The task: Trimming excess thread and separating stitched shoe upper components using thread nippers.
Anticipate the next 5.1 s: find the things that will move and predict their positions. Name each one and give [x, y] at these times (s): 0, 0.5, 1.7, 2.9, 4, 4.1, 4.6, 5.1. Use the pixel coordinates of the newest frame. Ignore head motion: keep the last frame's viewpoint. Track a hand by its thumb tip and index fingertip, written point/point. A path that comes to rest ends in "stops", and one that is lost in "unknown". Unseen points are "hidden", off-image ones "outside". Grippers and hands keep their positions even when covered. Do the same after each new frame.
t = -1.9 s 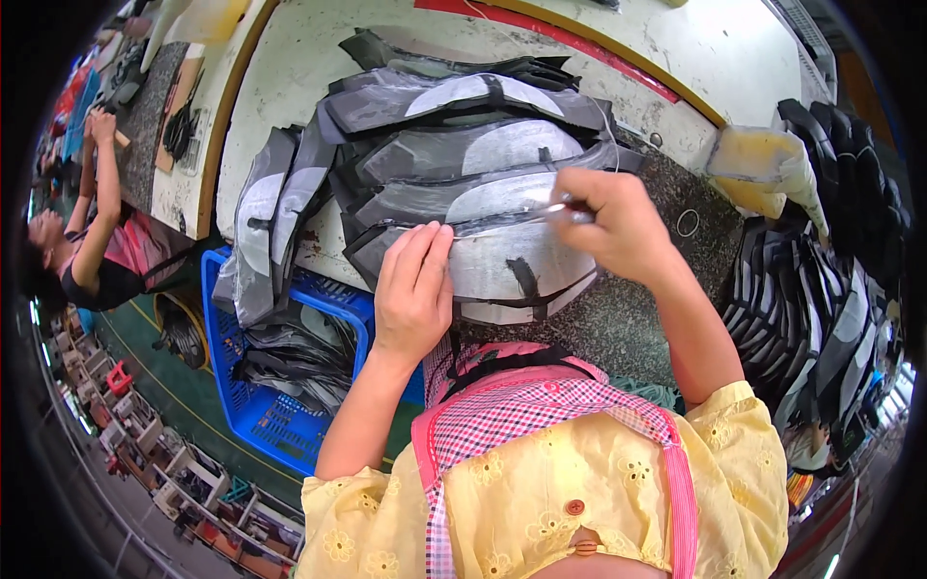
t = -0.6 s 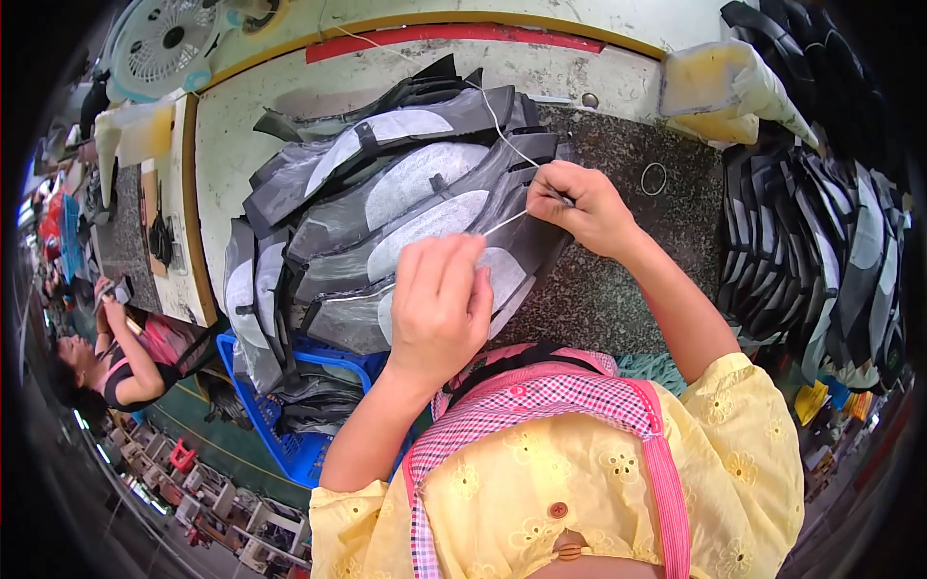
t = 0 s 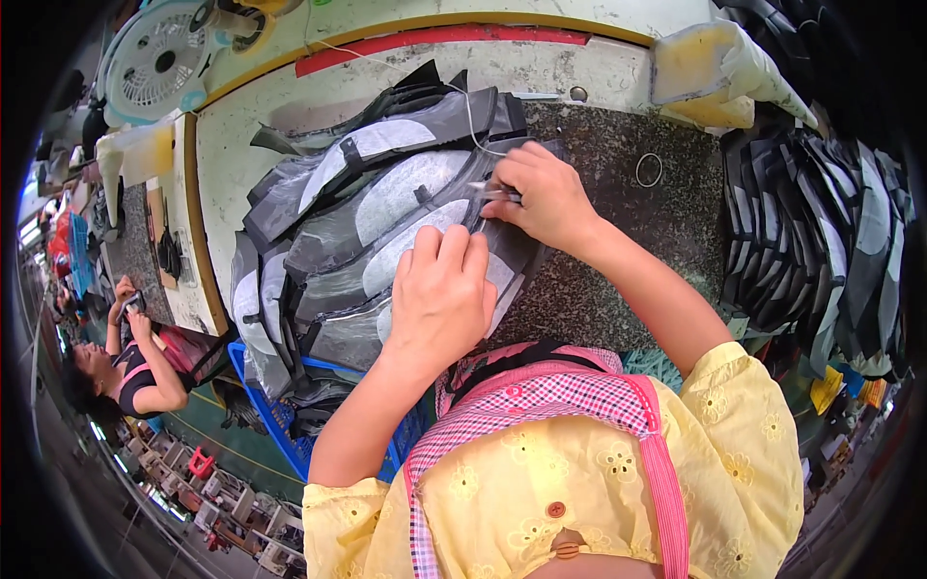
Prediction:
metal thread nippers: [497, 193] [547, 201] [576, 176] [516, 206] [581, 357] [588, 375] [586, 253] [565, 245]
thin white cord: [474, 138] [480, 139] [481, 136] [490, 134] [494, 129] [437, 230] [459, 174] [465, 164]
gray and black shoe upper: [427, 297] [441, 283] [458, 277] [410, 359] hidden hidden hidden hidden
left hand: [480, 279]/[479, 244] [484, 260]/[480, 238] [516, 213]/[511, 200] [353, 338]/[345, 334] [299, 261]/[314, 247] [424, 292]/[450, 257] [407, 367]/[422, 375] [377, 305]/[376, 318]
right hand: [494, 200]/[507, 185] [546, 226]/[557, 183] [546, 192]/[557, 189] [512, 227]/[516, 211] [617, 264]/[627, 265] [572, 363]/[568, 360] [544, 292]/[545, 284] [526, 263]/[535, 261]

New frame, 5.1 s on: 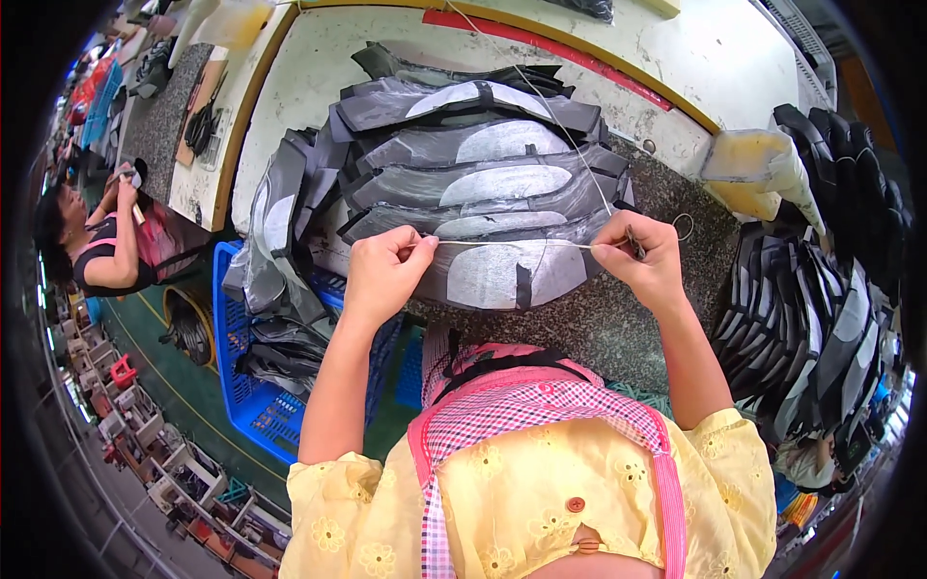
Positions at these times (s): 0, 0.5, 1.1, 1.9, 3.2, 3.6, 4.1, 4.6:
metal thread nippers: [632, 243] [601, 226] [584, 209] [591, 218] [555, 157] [646, 188] [544, 296] [621, 225]
thin white cord: [577, 149] [577, 152] [566, 138] [578, 144] [545, 86] [571, 97] [520, 138] [564, 125]
gray and black shoe upper: [504, 272] [483, 266] [477, 266] [483, 252] [183, 188] hidden hidden hidden
left hand: [430, 241]/[419, 256] [523, 257]/[532, 229] [542, 263]/[559, 232] [560, 262]/[563, 218] [174, 252]/[182, 255] [339, 218]/[333, 185] [526, 321]/[528, 330] [401, 222]/[398, 228]
right hand: [594, 248]/[601, 249] [578, 227]/[585, 229] [566, 217]/[585, 209] [592, 226]/[598, 212] [521, 180]/[536, 165] [602, 188]/[605, 191] [553, 309]/[525, 286] [580, 231]/[582, 230]

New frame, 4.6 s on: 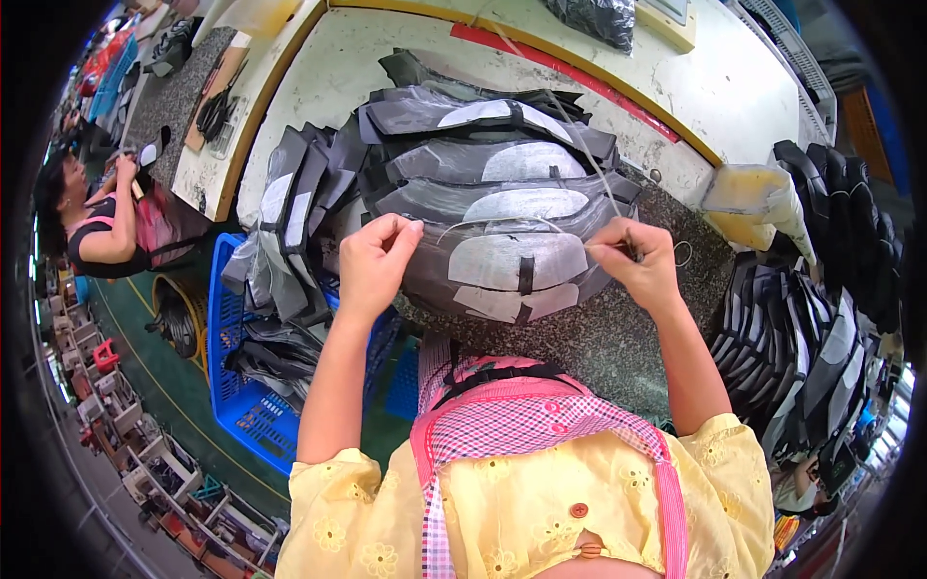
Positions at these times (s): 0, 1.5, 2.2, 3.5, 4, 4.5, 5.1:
metal thread nippers: [632, 249] [601, 227] [603, 202] [596, 192] [558, 182] [589, 190] [618, 315]
thin white cord: [587, 152] [575, 148] [576, 132] [597, 125] [561, 113] [577, 116] [583, 148]
gray and black shoe upper: [507, 259] [510, 254] [504, 242] [507, 247] [535, 301] [266, 227] hidden
left hand: [421, 231]/[416, 237] [488, 256]/[494, 226] [544, 251]/[567, 224] [560, 260]/[554, 238] [537, 303]/[543, 283] [239, 191]/[229, 194] [587, 175]/[602, 187]
right hand: [593, 253]/[595, 252] [579, 228]/[582, 225] [579, 212]/[590, 204] [590, 214]/[600, 187] [562, 200]/[576, 186] [588, 191]/[595, 175] [615, 286]/[625, 283]

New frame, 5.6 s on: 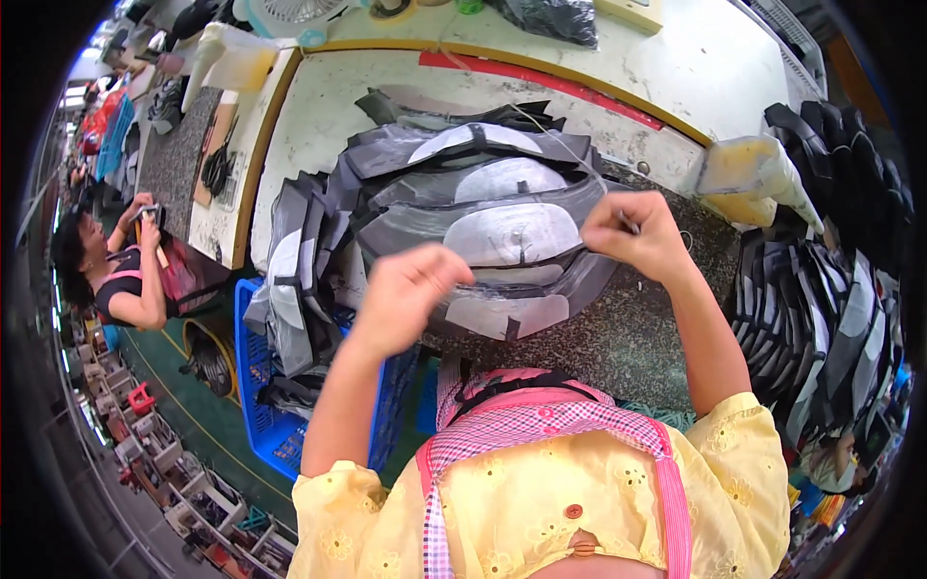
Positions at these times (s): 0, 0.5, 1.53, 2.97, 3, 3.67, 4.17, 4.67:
metal thread nippers: [627, 223] [599, 201] [594, 197] [627, 197] [626, 200] [619, 196] [552, 230] [546, 211]
thin white cord: [558, 142] [532, 133] [532, 131] [589, 136] [588, 136] [588, 138] hidden hidden
gray and black shoe upper: [503, 234] [503, 234] [503, 228] [533, 232] [533, 232] [534, 231] [544, 261] hidden
left hand: [466, 270]/[471, 281] [420, 215]/[413, 227] [526, 248]/[518, 205] [573, 197]/[567, 193] [574, 196]/[567, 193] [577, 199]/[569, 194] [569, 269]/[579, 260] [191, 214]/[183, 212]
right hand: [584, 242]/[586, 239] [571, 209]/[576, 210] [578, 197]/[589, 202] [618, 205]/[636, 183] [620, 208]/[638, 188] [617, 205]/[624, 193] [552, 253]/[547, 231] [533, 236]/[546, 207]

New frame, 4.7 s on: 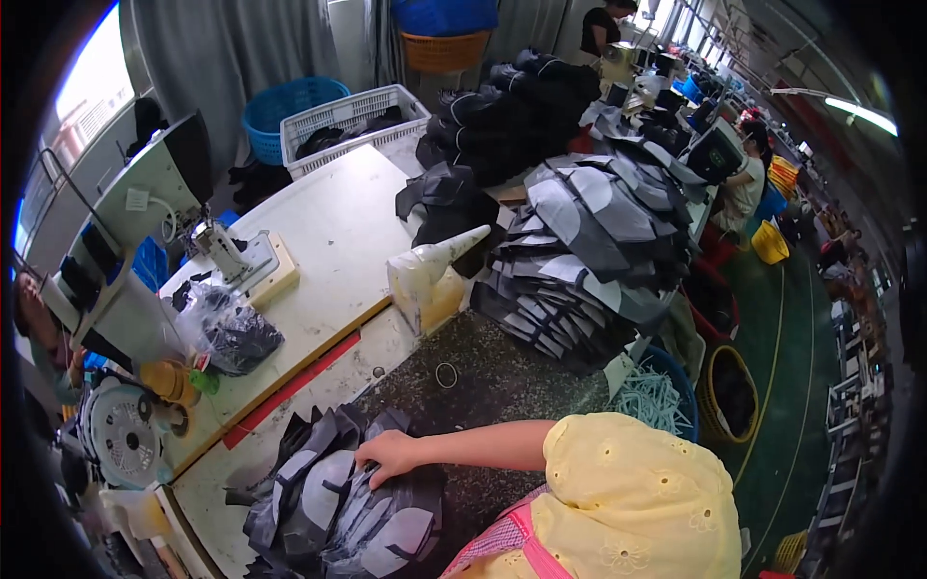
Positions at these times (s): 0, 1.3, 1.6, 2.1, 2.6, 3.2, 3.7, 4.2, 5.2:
metal thread nippers: [365, 469] hidden hidden hidden [417, 427] [449, 466] [439, 463] [422, 463] [423, 467]
thin white cord: hidden hidden hidden [302, 472] [334, 438] [352, 450] [355, 447] [355, 442] [361, 441]
left hand: outside [286, 472]/[267, 455] [304, 465]/[320, 444] [439, 523]/[444, 523] [356, 501]/[356, 513] [366, 577]/outside [351, 559]/[352, 564] [419, 521]/[407, 509] [417, 513]/[396, 503]
right hand: [375, 489]/[364, 467] [353, 400]/[352, 396] [354, 470]/[363, 458] [401, 533]/[398, 514] [412, 450]/[414, 441] [440, 488]/[444, 482] [438, 485]/[441, 481] [413, 479]/[418, 473] [429, 478]/[425, 458]

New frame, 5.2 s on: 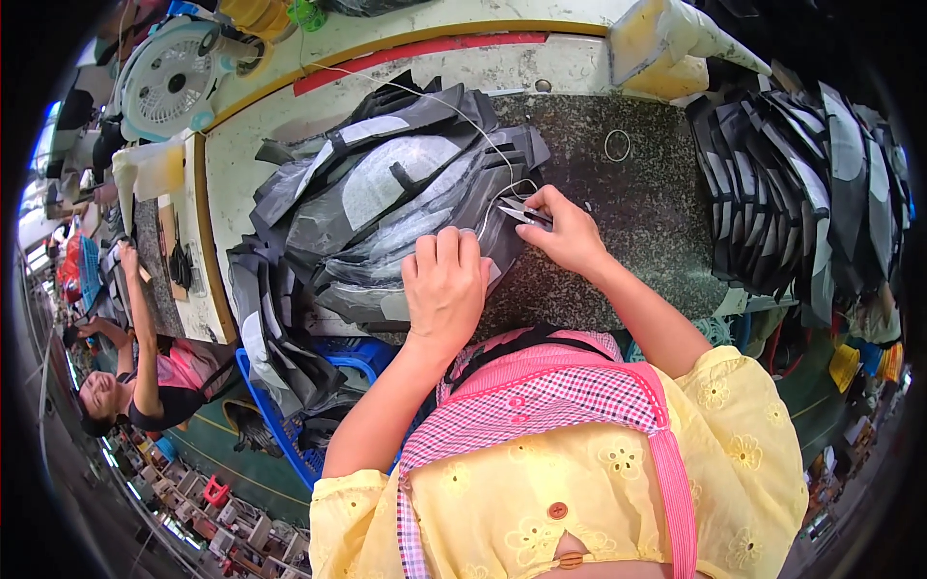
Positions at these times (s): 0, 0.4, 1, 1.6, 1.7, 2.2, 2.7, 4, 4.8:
metal thread nippers: [524, 214] [556, 179] [482, 222] [535, 122] [518, 104] [550, 295] [488, 269] [518, 186] [531, 178]
thin white cord: [485, 138] [485, 144] [470, 126] [484, 106] [476, 90] [441, 148] [448, 209] [452, 125] [462, 112]
gray and black shoe upper: [427, 289] [425, 288] [175, 429] hidden hidden hidden hidden hidden hidden
gray and black shoe upper: hidden hidden [433, 273] [433, 273] [433, 273] [433, 273] [433, 273] [409, 274] [421, 261]
left hand: [483, 264]/[470, 236] [488, 263]/[470, 248] [117, 447]/[114, 418] [344, 233]/[332, 222] [410, 210]/[398, 195] [470, 168]/[498, 160] [392, 323]/[404, 341] [455, 271]/[447, 244] [461, 244]/[446, 212]
right hand: [522, 231]/[534, 207] [542, 187]/[543, 185] [478, 236]/[483, 216] [513, 124]/[522, 124] [497, 109]/[517, 95] [557, 285]/[554, 275] [470, 297]/[471, 276] [502, 196]/[510, 187] [533, 182]/[532, 155]

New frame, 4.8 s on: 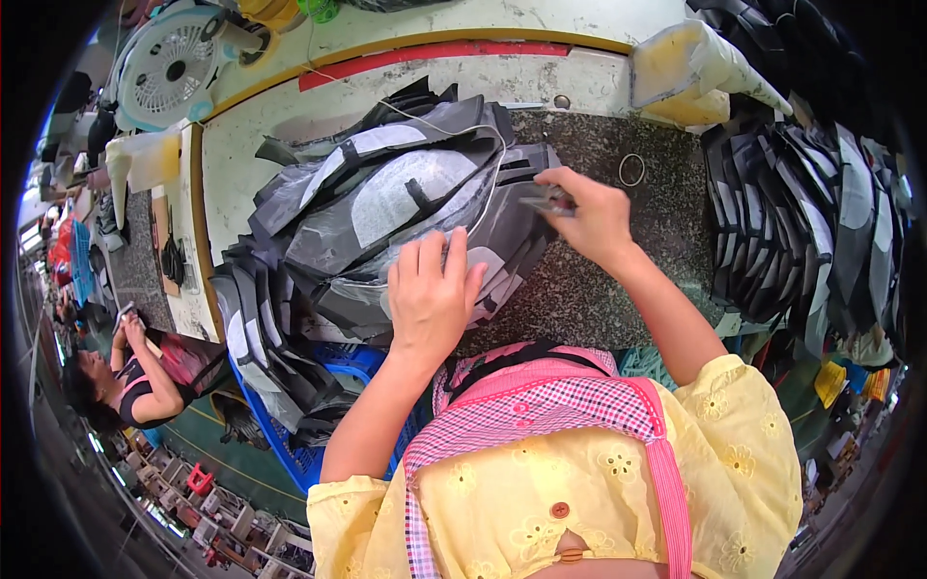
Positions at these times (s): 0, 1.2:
metal thread nippers: [547, 203] [482, 196]
thin white cord: [485, 130] [456, 138]
left hand: [474, 268]/[463, 235] [469, 274]/[470, 259]
right hand: [550, 207]/[551, 179] [482, 233]/[482, 194]

